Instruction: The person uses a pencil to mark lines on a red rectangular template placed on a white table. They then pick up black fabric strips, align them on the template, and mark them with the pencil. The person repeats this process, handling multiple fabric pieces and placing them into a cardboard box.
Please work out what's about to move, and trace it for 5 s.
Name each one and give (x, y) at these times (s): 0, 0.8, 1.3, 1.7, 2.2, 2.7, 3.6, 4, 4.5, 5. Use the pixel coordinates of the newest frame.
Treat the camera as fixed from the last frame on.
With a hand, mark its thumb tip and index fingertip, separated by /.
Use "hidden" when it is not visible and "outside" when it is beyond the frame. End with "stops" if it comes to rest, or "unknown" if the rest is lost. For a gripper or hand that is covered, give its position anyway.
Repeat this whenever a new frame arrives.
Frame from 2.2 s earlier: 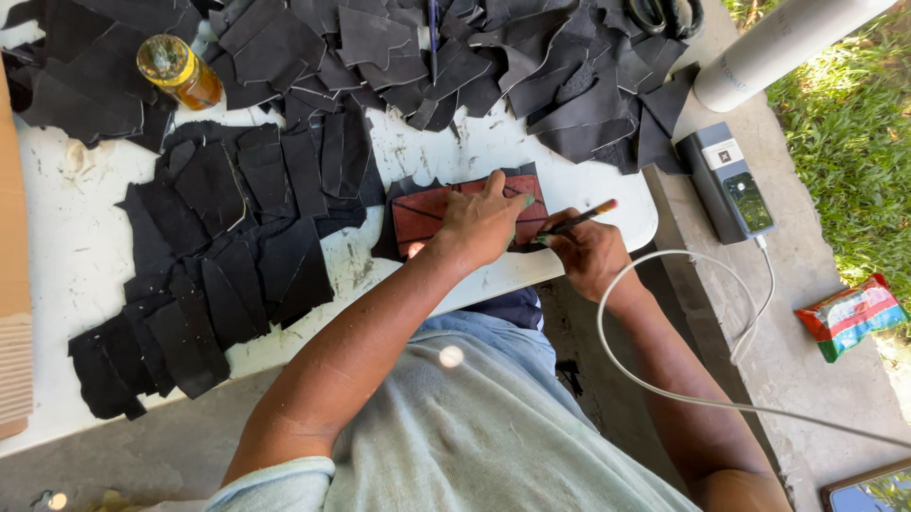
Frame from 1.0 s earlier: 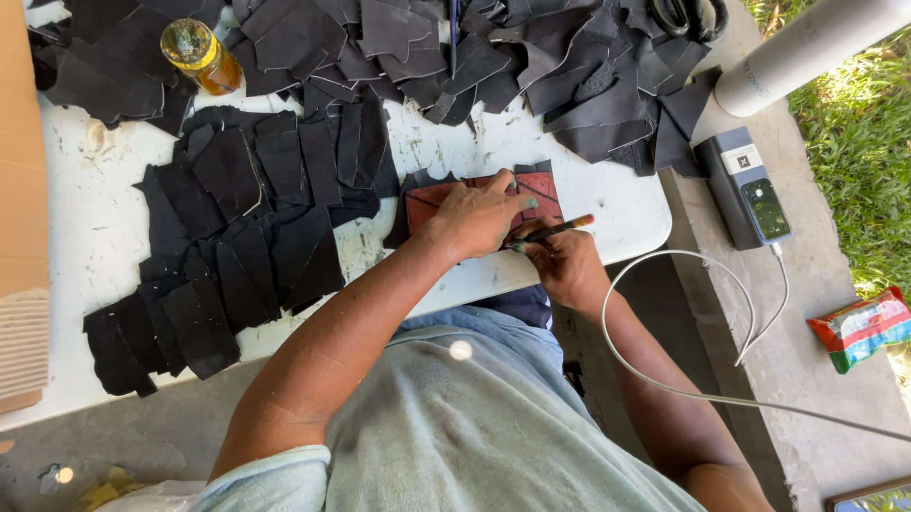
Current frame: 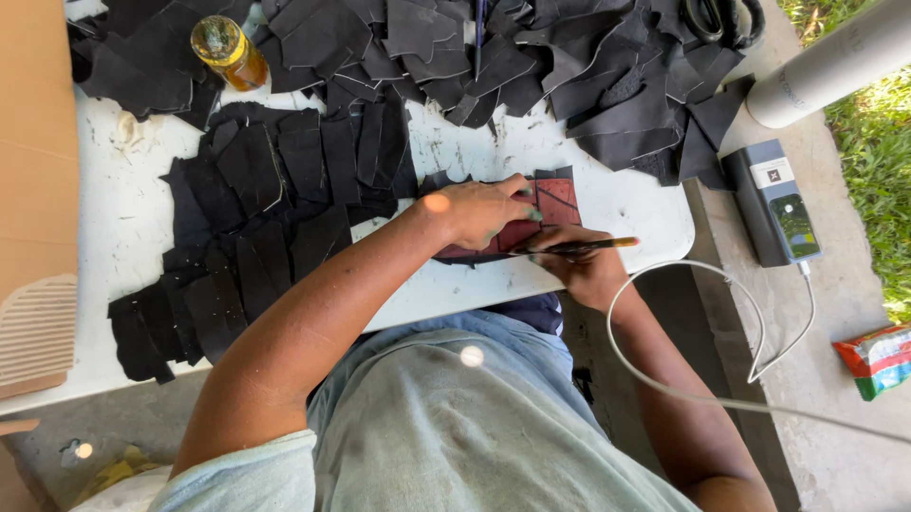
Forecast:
black pencil with orange end: (576, 247) (511, 252) (513, 267) (628, 224) (444, 197) (449, 199) (452, 208) (467, 201) (465, 201) (459, 131)
left hand: (480, 233)/(538, 216) (453, 231)/(511, 219) (448, 232)/(507, 221) (485, 238)/(497, 234) (524, 285)/(507, 263) (521, 288)/(506, 272) (523, 276)/(521, 248) (522, 277)/(518, 249) (523, 276)/(520, 251) (516, 264)/(515, 233)
right hand: (521, 258)/(522, 252) (482, 265)/(482, 254) (477, 269)/(472, 255) (553, 224)/(552, 221) (429, 224)/(436, 215) (436, 238)/(440, 235) (441, 237)/(445, 232) (446, 229)/(449, 227) (443, 237)/(452, 239) (439, 170)/(443, 162)

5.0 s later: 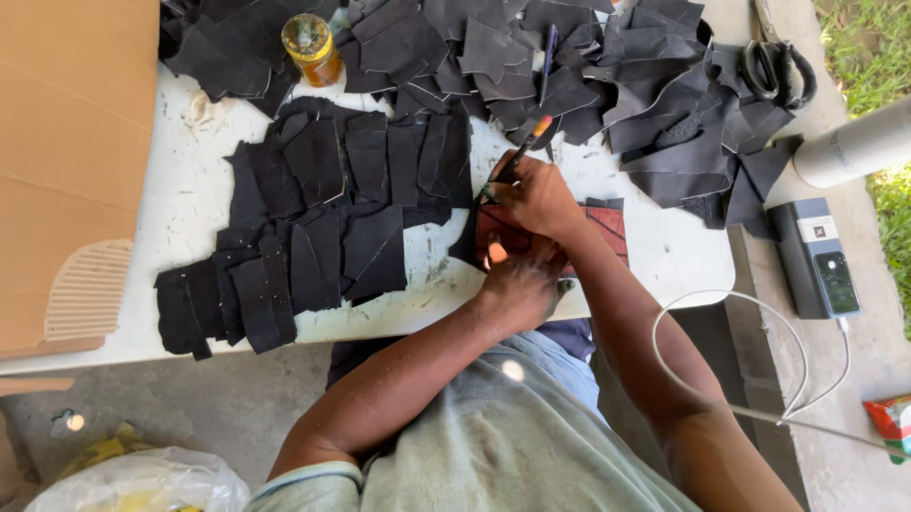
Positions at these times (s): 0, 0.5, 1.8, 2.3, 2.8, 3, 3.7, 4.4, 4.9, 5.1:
black pencil with orange end: (520, 152) (660, 151) (820, 113) (710, 145) (712, 177) (734, 203) (575, 204) (536, 153) (647, 123) (635, 139)
red rectangular template: (549, 235) (559, 234) (506, 235) (506, 235) (506, 235) (506, 235) (506, 235) (526, 211) (594, 215) (600, 213)
black patchwork fabric piece: (539, 233) (529, 235) (568, 120) (528, 123) (558, 174) (569, 176) (245, 17) stops
left hand: (557, 287)/(557, 256) (543, 272)/(568, 226) (545, 161)/(543, 135) (518, 166)/(514, 139) (445, 163)/(498, 130) (475, 170)/(473, 132) (209, 108)/(164, 93) (462, 265)/(465, 227) (534, 291)/(535, 251) (491, 304)/(494, 272)
right hand: (495, 188)/(499, 180) (622, 183)/(629, 178) (731, 150)/(744, 139) (647, 188)/(656, 155) (646, 222)/(657, 189) (665, 232)/(677, 194) (559, 236)/(571, 191) (535, 216)/(564, 175) (658, 146)/(656, 127) (661, 161)/(659, 138)

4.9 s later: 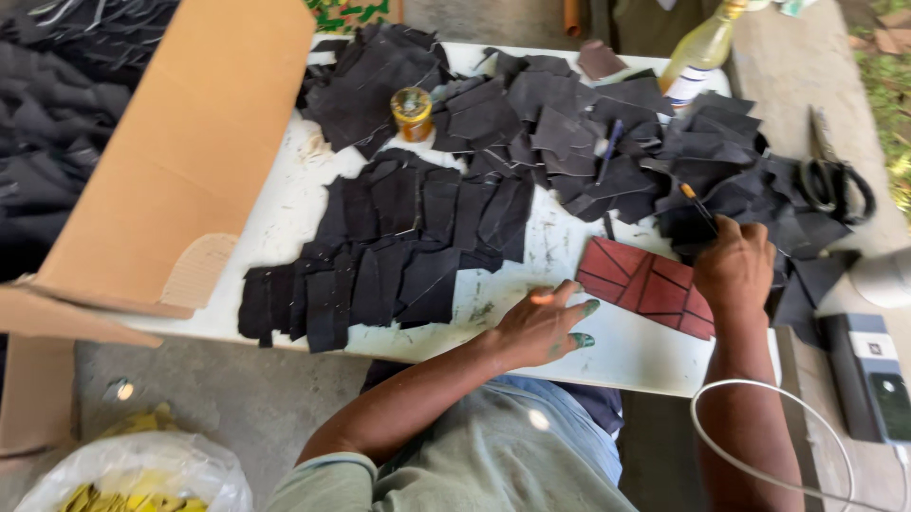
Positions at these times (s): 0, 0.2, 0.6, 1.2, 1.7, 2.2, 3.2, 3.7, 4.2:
black pencil with orange end: (706, 216) (693, 228) (671, 258) (691, 233) stops
black patchwork fabric piece: (448, 206) (448, 206) (459, 205) (441, 194) (475, 208) (601, 288) (626, 210) (610, 329) (590, 325)
left hand: (582, 343)/(588, 307) (540, 344)/(548, 316) (424, 207)/(399, 179) (375, 196)/(368, 195) (386, 208)/(399, 179) (529, 251)/(528, 239) (496, 177)/(540, 173) (577, 296)/(585, 279) (559, 292)/(564, 277)
right hand: (715, 238)/(714, 221) (716, 252)/(717, 232) (683, 273)/(692, 246) (445, 260)/(443, 213) (552, 239)/(535, 204) (659, 301)/(657, 276) (706, 222)/(698, 215) (622, 262)/(616, 250) (598, 291)/(593, 271)

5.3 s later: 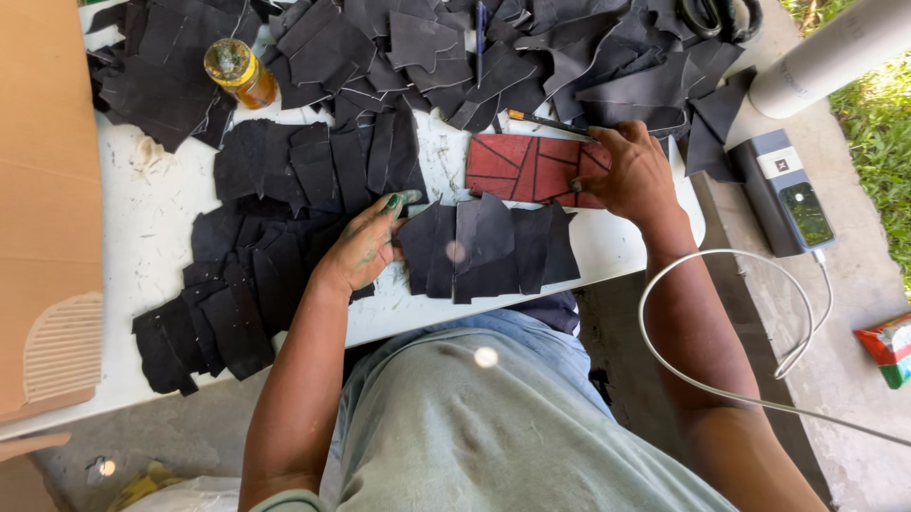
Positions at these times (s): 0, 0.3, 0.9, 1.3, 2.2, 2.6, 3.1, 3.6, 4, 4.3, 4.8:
red rectangular template: (541, 169) (519, 171) (530, 178) (530, 167) (663, 100) (479, 228) (459, 232) (461, 233) (455, 217) stops
black patchwork fabric piece: (487, 249) (483, 246) (487, 250) (486, 250) (484, 241) (479, 224) (468, 229) (466, 223) (461, 211) (457, 214) (464, 216)
left hand: (392, 202)/(417, 197) (378, 197)/(410, 196) (412, 246)/(424, 213) (408, 241)/(421, 209) (502, 172)/(546, 154) (388, 211)/(384, 221) (411, 235)/(405, 199) (400, 234)/(398, 204) (396, 228)/(393, 195) (393, 219)/(390, 196) (400, 227)/(395, 192)
right hand: (578, 186)/(595, 133) (570, 192)/(583, 139) (570, 207)/(589, 147) (596, 145)/(608, 131) (721, 120)/(737, 112) (534, 195)/(529, 183) (506, 191)/(511, 182) (541, 219)/(534, 170) (538, 199)/(529, 182) stops

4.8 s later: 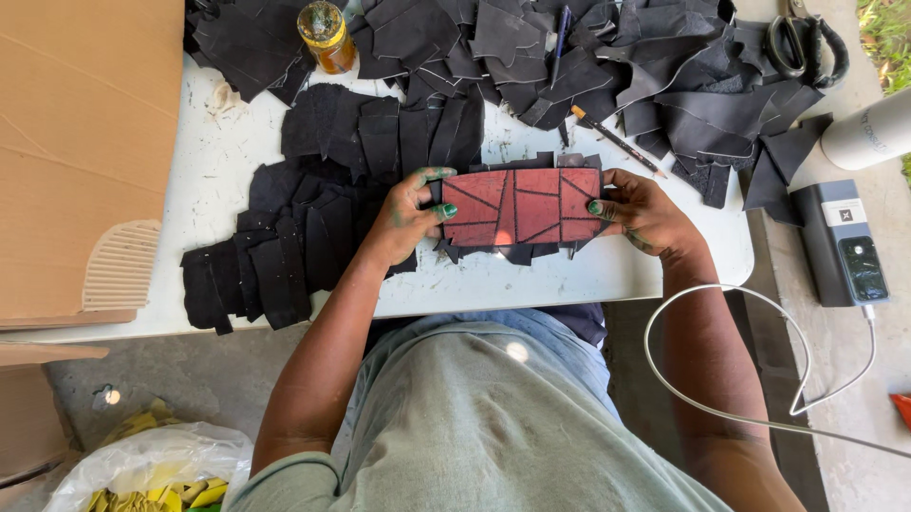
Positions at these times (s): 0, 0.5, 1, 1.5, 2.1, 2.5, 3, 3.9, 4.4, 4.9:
red rectangular template: (521, 208) (520, 210) (517, 209) (517, 204) (514, 210) (533, 217) (665, 217) (714, 217) stops
black patchwork fabric piece: (517, 209) (516, 212) (514, 211) (515, 205) (510, 210) (510, 213) (514, 220) (530, 225) (532, 231) (532, 237)
left hand: (454, 209)/(454, 174) (450, 208)/(454, 178) (446, 211)/(450, 179) (444, 211)/(444, 177) (446, 215)/(441, 175) (453, 218)/(445, 175) (495, 208)/(482, 165) (539, 202)/(551, 170) (542, 203)/(557, 159) (542, 203)/(549, 168)
right hand: (592, 204)/(584, 189) (592, 208)/(585, 191) (598, 199)/(589, 185) (633, 171)/(589, 183) (581, 216)/(592, 156) (607, 199)/(616, 190) (742, 212)/(780, 188) (570, 209)/(574, 181) (573, 201)/(584, 180) (576, 208)/(575, 193)

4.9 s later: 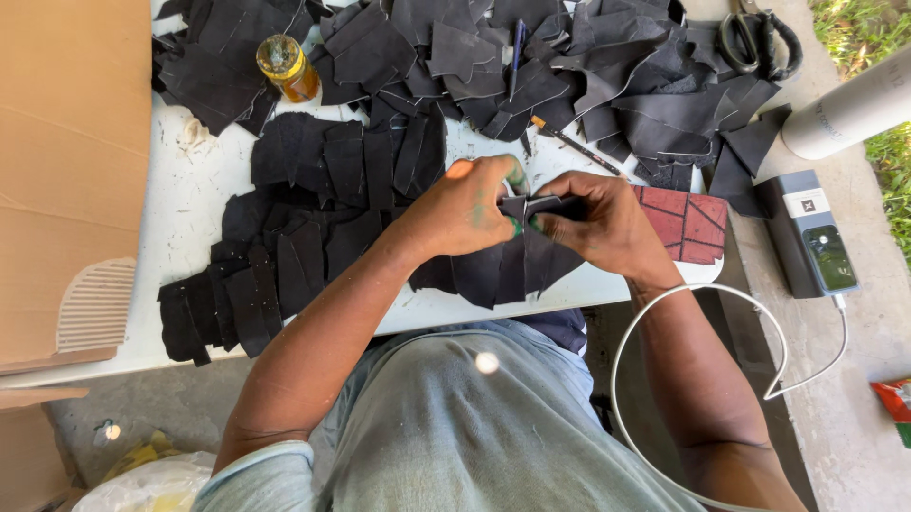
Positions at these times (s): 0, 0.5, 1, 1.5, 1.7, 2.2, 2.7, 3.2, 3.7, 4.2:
black patchwork fabric piece: (498, 256) (500, 251) (501, 248) (493, 224) (499, 180) (507, 148) (478, 156) (505, 132) (509, 133) (510, 138)
left hand: (502, 223)/(507, 188) (509, 205)/(512, 194) (509, 203)/(512, 198) (484, 186)/(490, 178) (445, 199)/(441, 188) (509, 197)/(512, 178) (482, 198)/(481, 174) (528, 176)/(521, 179) (529, 186)/(517, 196) (525, 199)/(510, 196)
right hand: (536, 226)/(534, 211) (538, 211)/(541, 206) (539, 205)/(539, 201) (523, 247)/(524, 213) (558, 216)/(561, 188) (566, 193)/(573, 171) (569, 255)/(560, 236) (573, 181)/(567, 169) (570, 176)/(567, 171) (558, 205)/(566, 186)

